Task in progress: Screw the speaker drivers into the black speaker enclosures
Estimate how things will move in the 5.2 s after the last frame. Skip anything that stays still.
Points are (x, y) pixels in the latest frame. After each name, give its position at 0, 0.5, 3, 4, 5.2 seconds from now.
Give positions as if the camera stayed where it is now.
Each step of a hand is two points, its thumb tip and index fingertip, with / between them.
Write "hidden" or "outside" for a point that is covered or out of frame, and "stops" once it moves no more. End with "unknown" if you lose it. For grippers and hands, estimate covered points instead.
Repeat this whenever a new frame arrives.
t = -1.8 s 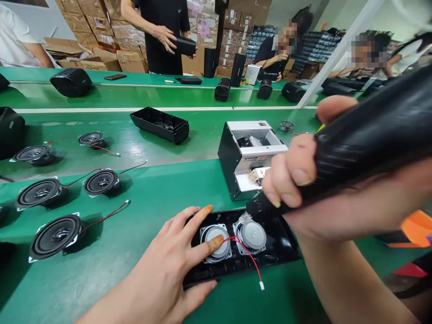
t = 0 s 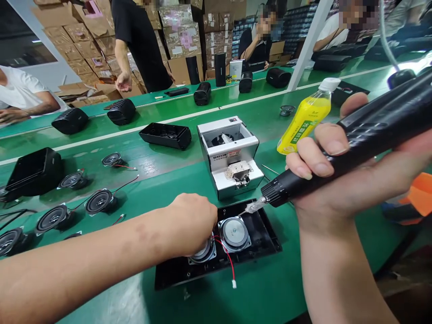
black electric screwdriver: (358, 142) (354, 140) (325, 164) (292, 173) (305, 82)
left hand: (197, 236)/(203, 241) (200, 241)/(207, 241) (159, 246)/(166, 232) (196, 259)/(203, 235) (190, 283)/(198, 226)

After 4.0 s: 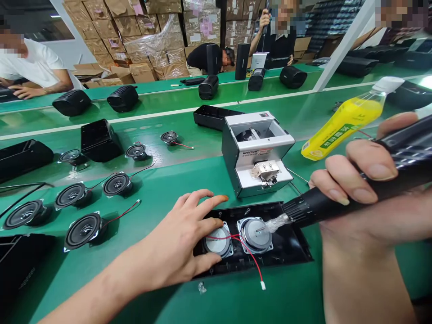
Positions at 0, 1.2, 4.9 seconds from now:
left hand: (216, 255)/(224, 231) (215, 280)/(223, 222) (222, 236)/(227, 235)

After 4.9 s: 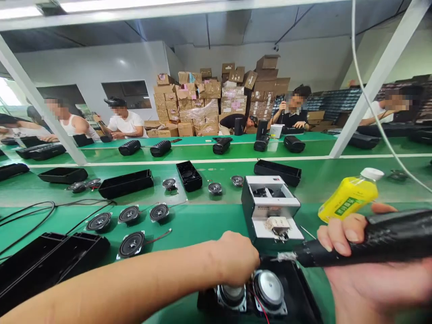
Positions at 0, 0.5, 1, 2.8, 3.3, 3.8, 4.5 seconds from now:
black electric screwdriver: hidden (308, 215) (286, 205) hidden (288, 207) (281, 207) (278, 202)
left hand: (238, 279)/(243, 281) (226, 303)/(232, 313) (227, 302)/(227, 312) (246, 316)/(240, 283) (231, 298)/(240, 272) (235, 294)/(240, 272) (233, 295)/(240, 273)

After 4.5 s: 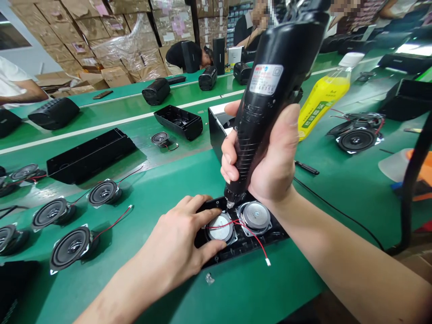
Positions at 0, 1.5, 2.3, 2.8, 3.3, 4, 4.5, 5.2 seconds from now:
black electric screwdriver: (267, 99) hidden hidden hidden (167, 140) (160, 146) (159, 158) hidden
left hand: (220, 239)/(223, 216) (219, 260)/(219, 217) (213, 271)/(217, 233) (215, 274)/(221, 233) (217, 270)/(222, 230) (216, 272)/(222, 230) (216, 270)/(221, 229) (204, 259)/(215, 228)

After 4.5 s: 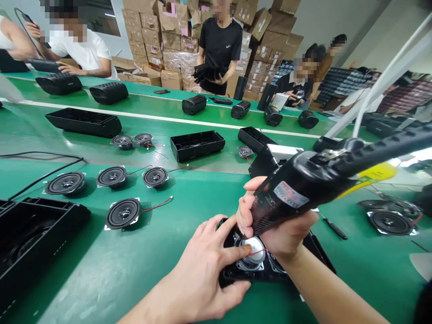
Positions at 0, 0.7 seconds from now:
black electric screwdriver: (297, 189) outside
left hand: (244, 288)/(256, 251) (225, 273)/(247, 248)

